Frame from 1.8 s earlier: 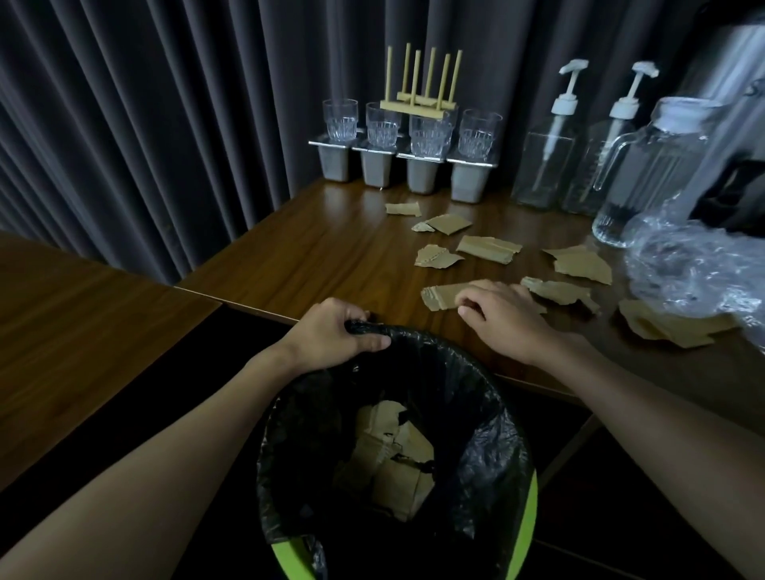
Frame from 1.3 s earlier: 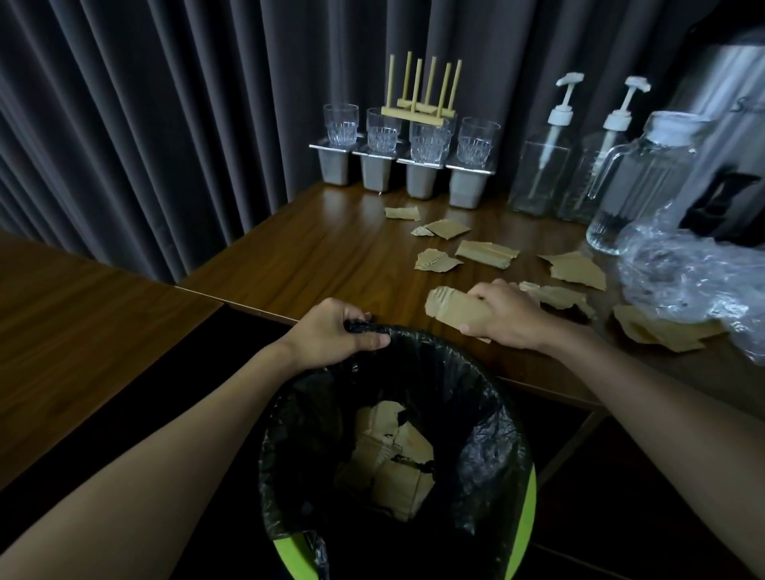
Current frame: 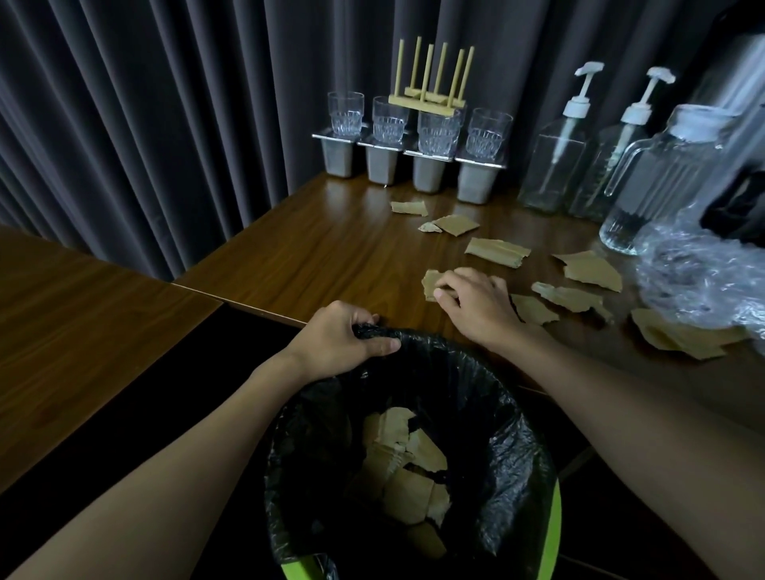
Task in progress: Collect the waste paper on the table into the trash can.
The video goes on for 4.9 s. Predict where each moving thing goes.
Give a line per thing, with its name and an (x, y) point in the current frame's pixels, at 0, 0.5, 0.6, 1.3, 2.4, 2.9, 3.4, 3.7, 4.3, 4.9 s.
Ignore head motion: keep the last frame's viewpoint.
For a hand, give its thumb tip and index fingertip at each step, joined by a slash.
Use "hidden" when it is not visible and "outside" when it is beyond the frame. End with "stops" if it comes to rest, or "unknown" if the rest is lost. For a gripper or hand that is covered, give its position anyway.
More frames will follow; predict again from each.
green trash can with black liner: (411, 466) (408, 471) (403, 471) (422, 476) (484, 501) (483, 507) (479, 510) (473, 507) (473, 511) (467, 507)
roundish cardboard scrap: (438, 286) (462, 320) (466, 311) (416, 499) (416, 499) hidden hidden hidden hidden hidden
small angular cardboard scrap: (533, 310) (533, 310) (534, 310) (540, 310) (510, 393) (473, 520) (473, 520) (473, 520) (473, 520) hidden
long jagged cardboard scrap: (573, 299) (573, 299) (573, 299) (573, 299) (573, 299) (573, 299) (561, 324) (556, 334) (552, 335) (399, 499)
left hand: (398, 343)/(378, 350) (401, 345)/(378, 354) (402, 347)/(369, 354) (409, 347)/(408, 340) (468, 368)/(455, 330) (463, 365)/(451, 353) (462, 364)/(451, 347) (461, 365)/(447, 347) (460, 366)/(454, 357) (459, 363)/(450, 349)
right hand: (439, 288)/(437, 288) (457, 305)/(457, 294) (463, 293)/(463, 285) (511, 324)/(507, 308) (553, 373)/(534, 343) (563, 333)/(572, 299) (572, 335)/(577, 335) (572, 346)/(568, 326) (573, 337)/(566, 313) (553, 322)/(563, 292)

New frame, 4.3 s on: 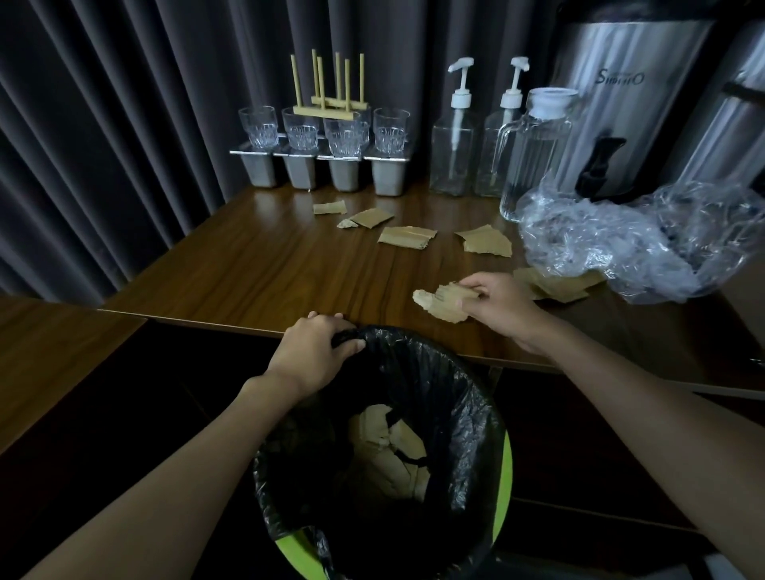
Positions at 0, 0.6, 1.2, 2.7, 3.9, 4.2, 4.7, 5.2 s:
green trash can with black liner: (382, 460) (377, 458) (377, 455) (295, 443) (291, 441) (292, 441) (290, 439) (295, 435)
long jagged cardboard scrap: (445, 303) (329, 455) stops
wide pointed cardboard scrap: (485, 242) (485, 242) (477, 246) (313, 446) stops
creased cardboard piece: (406, 237) (406, 237) (406, 237) (406, 237) (361, 283) (361, 294) (299, 457) (299, 457)
left hand: (361, 341)/(360, 334) (360, 338)/(356, 328) (360, 338)/(358, 325) (281, 328)/(280, 324) (281, 328)/(281, 317) stops
right hand: (457, 302)/(453, 282) (447, 291)/(456, 264) (454, 261)/(466, 252) (369, 295)/(364, 285) (363, 285)/(363, 279) (357, 293)/(361, 269) (330, 282)/(322, 275) (356, 248)/(365, 229)

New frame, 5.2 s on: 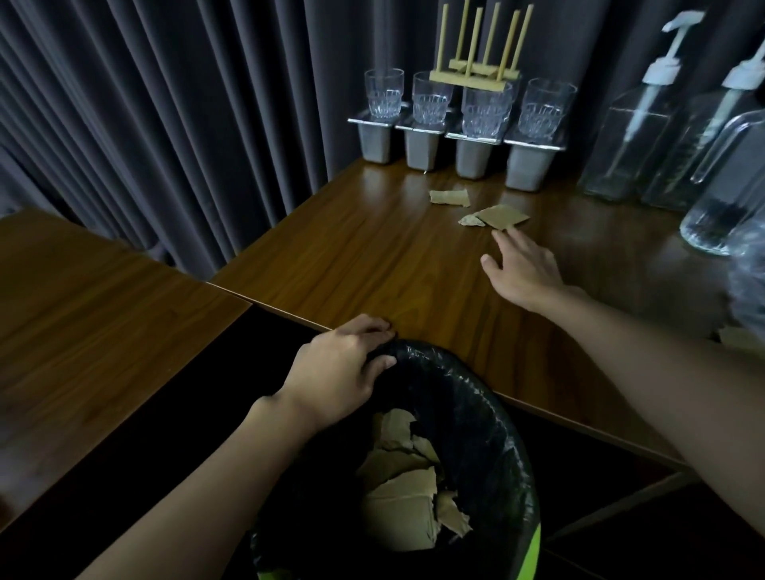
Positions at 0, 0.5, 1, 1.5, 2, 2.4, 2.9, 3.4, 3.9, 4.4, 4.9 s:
green trash can with black liner: (397, 484) (411, 490) (403, 493) (395, 490) (388, 489) (372, 473) (369, 462) (370, 482) (378, 487) (467, 524) outside
cardboard scrap with pale tip: (497, 216) (480, 236) (472, 268) (478, 306) (422, 515) outside stops
small rectangular cardboard scrap: (449, 197) (449, 197) (449, 197) (449, 197) (449, 197) (449, 197) (445, 201) (435, 259) (482, 326) hidden hidden
left hand: (394, 354)/(396, 324) (396, 362)/(396, 323) (397, 357)/(396, 322) (397, 355)/(396, 322) (396, 353)/(395, 320) (391, 348)/(397, 323) (391, 351)/(395, 327) (389, 352)/(396, 327) (391, 347)/(397, 334) (459, 354)/(470, 359) (750, 493)/(682, 471)
right hand: (484, 254)/(496, 230) (482, 244)/(489, 242) (486, 269)/(487, 267) (472, 311)/(489, 294) (462, 307)/(453, 308) (443, 253)/(453, 229) (437, 213)/(442, 200) (443, 261)/(440, 261) (481, 308)/(480, 303) (544, 396)/(534, 357) outside

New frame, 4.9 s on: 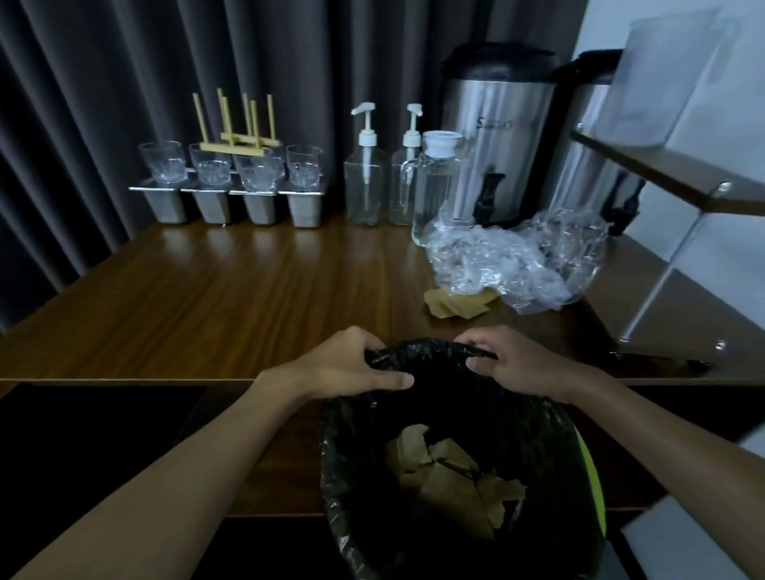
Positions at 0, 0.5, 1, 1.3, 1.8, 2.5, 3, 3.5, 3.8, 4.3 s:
green trash can with black liner: (461, 472) (460, 461) (453, 460) (444, 463) (436, 469) (407, 481) (413, 497) (414, 497) (417, 500) (422, 501)
large folded cardboard piece: (459, 303) (459, 303) (459, 303) (438, 340) (440, 345) hidden hidden hidden hidden hidden
crumpled clear plastic wrap: (514, 257) (516, 250) (495, 258) (455, 265) (441, 278) (444, 394) (395, 480) (393, 473) (412, 483) (412, 490)
left hand: (411, 377)/(385, 382) (412, 368)/(408, 372) (414, 372)/(410, 371) (409, 370)/(405, 366) (407, 368)/(402, 360) (370, 367)/(369, 380) (385, 370)/(383, 370) (386, 367)/(384, 366) (384, 372)/(383, 371) (385, 375)/(383, 372)
right hand: (460, 358)/(444, 351) (492, 272)/(509, 234) (470, 304)/(475, 290) (453, 295)/(469, 254) (450, 318)/(454, 308) (466, 392)/(440, 353) (438, 494)/(401, 480) (367, 564)/(341, 425) (395, 535)/(356, 458) (407, 536)/(379, 450)

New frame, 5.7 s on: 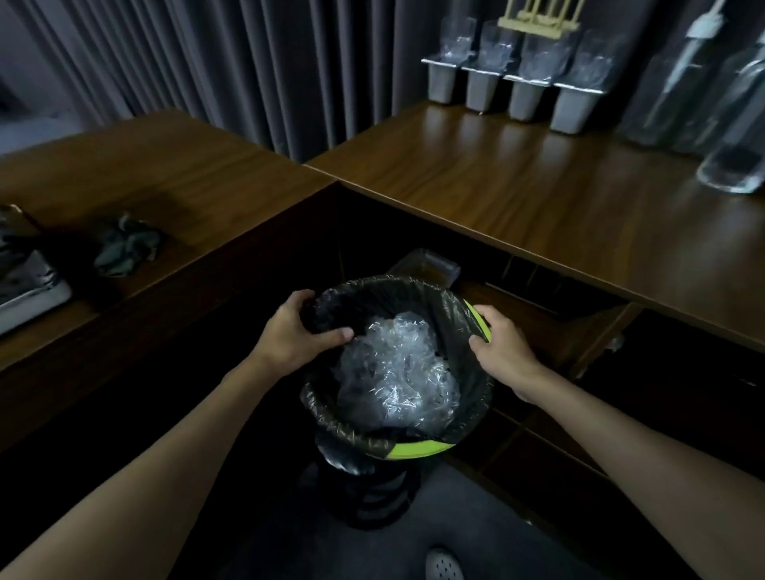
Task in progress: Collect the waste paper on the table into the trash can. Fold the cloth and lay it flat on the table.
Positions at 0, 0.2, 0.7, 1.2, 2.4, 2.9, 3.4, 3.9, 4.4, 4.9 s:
green trash can with black liner: (397, 371) (384, 370) (368, 382) (367, 382) (335, 308) stops
green knitted cloth: (126, 245) (126, 245) (126, 245) (126, 245) (136, 233) (142, 235) (181, 169) (223, 197) (242, 212) (231, 179)
left hand: (349, 332)/(313, 294) (319, 344)/(292, 328) (312, 402)/(294, 368) (315, 415)/(306, 380) (149, 255)/(144, 232) (136, 243)/(132, 225) (93, 127)/(96, 124) (161, 181)/(125, 162) (217, 202)/(216, 201) (177, 162)/(167, 157)
right hand: (473, 336)/(467, 306) (447, 338)/(441, 312) (430, 363)/(424, 337) (414, 362)/(413, 338) (221, 224)/(209, 213) (144, 220)/(140, 219) (185, 95)/(190, 104) (212, 145)/(193, 127) (259, 210)/(238, 194) (263, 125)/(261, 119)

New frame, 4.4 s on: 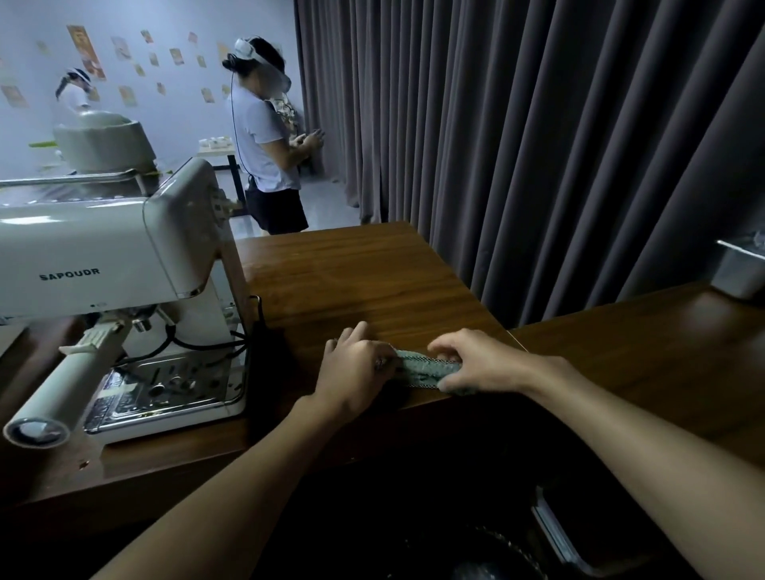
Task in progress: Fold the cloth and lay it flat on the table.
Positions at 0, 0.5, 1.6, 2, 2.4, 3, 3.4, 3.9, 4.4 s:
green knitted cloth: (418, 368) (421, 337) (433, 345) (432, 351) (440, 352) (404, 382) (413, 382) (405, 376) (402, 387)
left hand: (398, 360)/(398, 354) (380, 314)/(374, 304) (378, 305)/(374, 302) (406, 357)/(412, 343) (421, 361)/(424, 338) (430, 343)/(435, 318) (450, 341)/(462, 310) (418, 337)/(423, 323) (401, 374)/(415, 352)
right hand: (436, 384)/(423, 353) (479, 299)/(480, 296) (488, 321)/(485, 310) (468, 347)/(466, 328) (470, 345)/(489, 334) (456, 346)/(451, 324) (477, 340)/(476, 316) (453, 338)/(451, 316) (401, 387)/(405, 371)

